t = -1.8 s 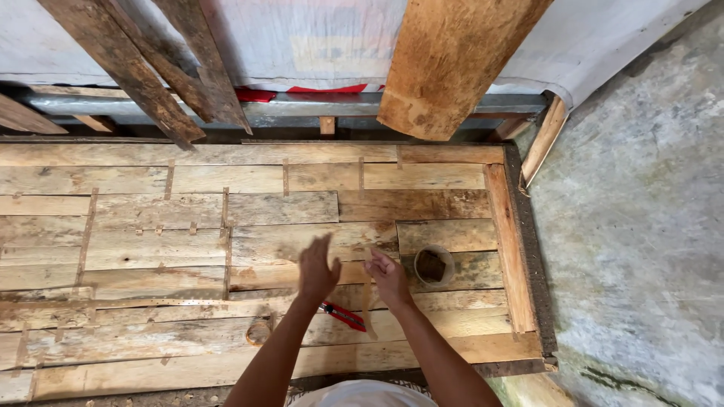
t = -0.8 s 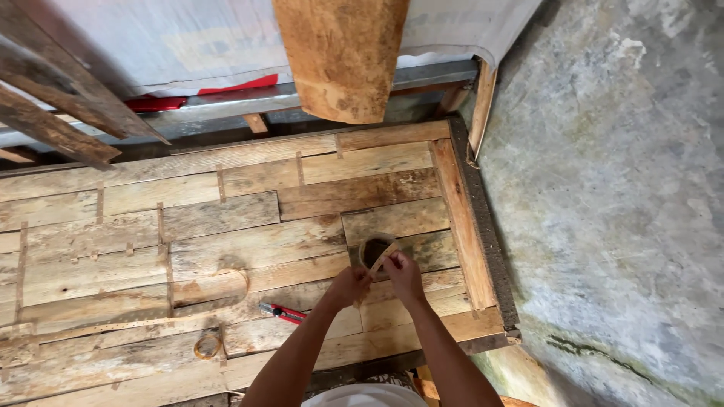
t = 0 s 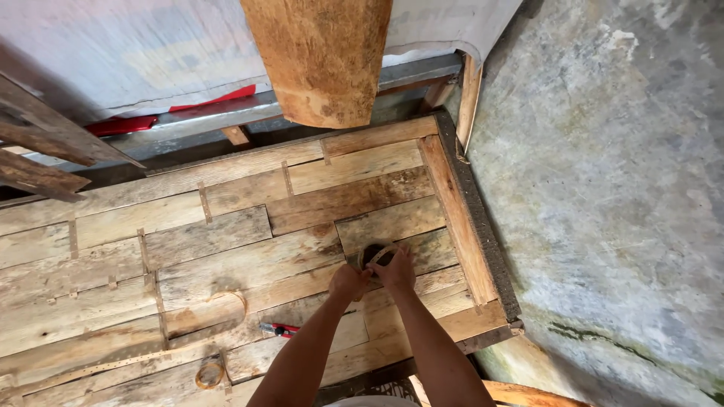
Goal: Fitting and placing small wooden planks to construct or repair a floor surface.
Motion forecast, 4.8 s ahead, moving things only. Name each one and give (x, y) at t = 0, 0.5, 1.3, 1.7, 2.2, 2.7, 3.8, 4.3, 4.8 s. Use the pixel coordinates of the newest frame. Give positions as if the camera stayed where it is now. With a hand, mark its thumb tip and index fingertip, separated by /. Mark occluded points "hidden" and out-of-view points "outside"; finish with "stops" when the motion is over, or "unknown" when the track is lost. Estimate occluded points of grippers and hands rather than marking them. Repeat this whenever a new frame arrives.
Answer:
short brown paper tape strip: (374, 259) (362, 270) (360, 274) (355, 279) (301, 261) (274, 240) (266, 237) stops
left hand: (371, 270)/(360, 292) (359, 277)/(350, 295) (341, 297)/(332, 307) (336, 300)/(330, 309) (296, 288)/(295, 295) (269, 272)/(269, 270) (265, 257)/(265, 259) stops
right hand: (367, 265)/(399, 241) (370, 257)/(398, 249) (396, 241)/(405, 241) (378, 253)/(383, 251) (304, 222)/(308, 221) (265, 206)/(270, 207) (258, 204)/(264, 201) (263, 196)/(269, 193) (261, 203)/(277, 204)

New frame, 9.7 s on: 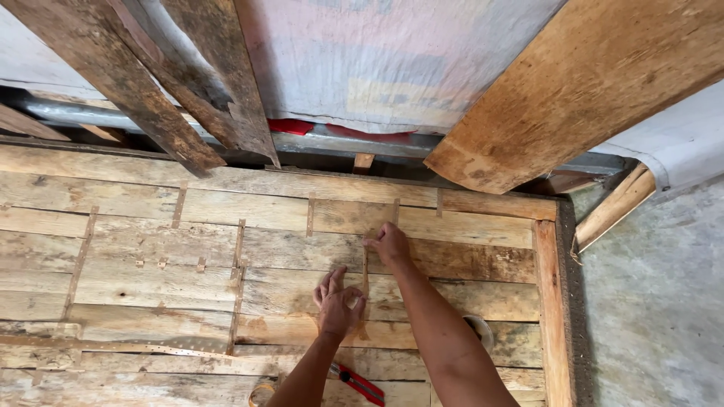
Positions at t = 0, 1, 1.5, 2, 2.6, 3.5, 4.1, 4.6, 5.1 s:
right hand: (363, 241)/(382, 239) (363, 242)/(383, 239) (363, 241)/(382, 239) (364, 246)/(382, 238) (366, 251)/(382, 240) (362, 263)/(383, 249) (362, 267)/(383, 250) (361, 275)/(382, 250) (360, 277)/(381, 251)

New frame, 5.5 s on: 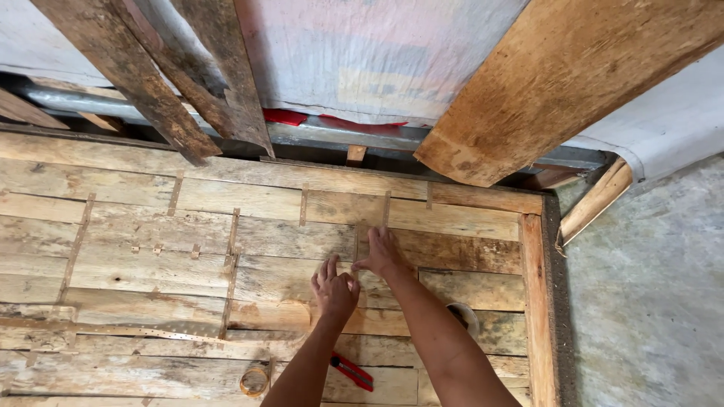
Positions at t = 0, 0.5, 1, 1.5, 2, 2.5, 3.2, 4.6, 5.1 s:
short brown paper tape strip: (355, 271) (353, 269) hidden hidden hidden hidden (357, 322) hidden hidden
left hand: (356, 284)/(351, 288) (358, 280)/(353, 282) (369, 296)/(367, 297) (364, 295)/(362, 300) (365, 297)/(361, 301) (364, 295)/(361, 298) (368, 317)/(364, 316) (348, 335)/(344, 331) (345, 337)/(340, 333)
right hand: (352, 269)/(371, 236) (350, 266)/(371, 230) (354, 262)/(376, 227) (360, 267)/(370, 236) (355, 254)/(371, 241) (373, 263)/(375, 251) (392, 321)/(390, 300) (398, 343)/(395, 325) (406, 347)/(405, 324)

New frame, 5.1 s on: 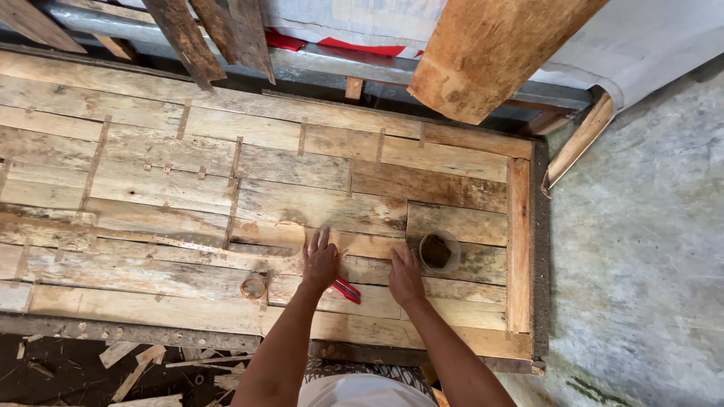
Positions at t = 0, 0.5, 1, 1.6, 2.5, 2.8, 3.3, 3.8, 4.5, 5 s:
small clear plastic cup: (439, 252) (439, 252) (439, 252) (439, 252) (441, 251) (440, 250) (415, 241) (375, 237) (372, 235) (378, 237)
short brown paper tape strip: hidden hidden (377, 261) (413, 266) (436, 249) (435, 248) (410, 243) (369, 239) (363, 237) (331, 228)
left hand: (338, 257)/(334, 253) (339, 255)/(336, 254) (373, 265)/(371, 262) (406, 270)/(402, 276) (432, 254)/(418, 260) (430, 255)/(419, 261) (402, 249)/(391, 257) (362, 242)/(351, 251) (358, 242)/(347, 251) (306, 232)/(304, 241)
right hand: (394, 267)/(394, 247) (388, 266)/(390, 241) (378, 261)/(379, 258) (422, 257)/(425, 255) (435, 250)/(457, 233) (435, 252)/(459, 239) (409, 242)/(431, 233) (367, 236)/(391, 225) (360, 235)/(392, 222) (374, 227)/(398, 225)

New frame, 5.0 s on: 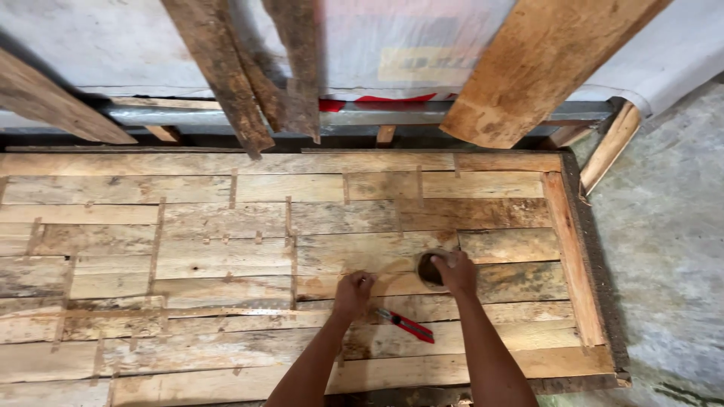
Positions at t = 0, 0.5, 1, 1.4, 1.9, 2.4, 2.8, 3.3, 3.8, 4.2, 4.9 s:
short brown paper tape strip: (396, 268) (323, 229) (290, 189) (286, 183) (286, 182) (286, 183) (284, 183) (284, 183) (282, 185) (285, 186) (300, 200)
left hand: (374, 276)/(372, 284) (313, 244)/(319, 251) (285, 201)/(290, 208) (281, 193)/(287, 200) (280, 192)/(286, 200) (281, 192)/(288, 199) (280, 193)/(287, 199) (279, 191)/(285, 198) (277, 192)/(284, 200) (284, 190)/(289, 198) (300, 199)/(301, 206)
right hand: (431, 259)/(452, 254) (346, 227)/(348, 226) (301, 184)/(309, 178) (292, 168)/(296, 167) (296, 166)/(299, 162) (287, 166)/(296, 166) (282, 165)/(295, 166) (284, 168)/(298, 168) (282, 173)/(298, 168) stops

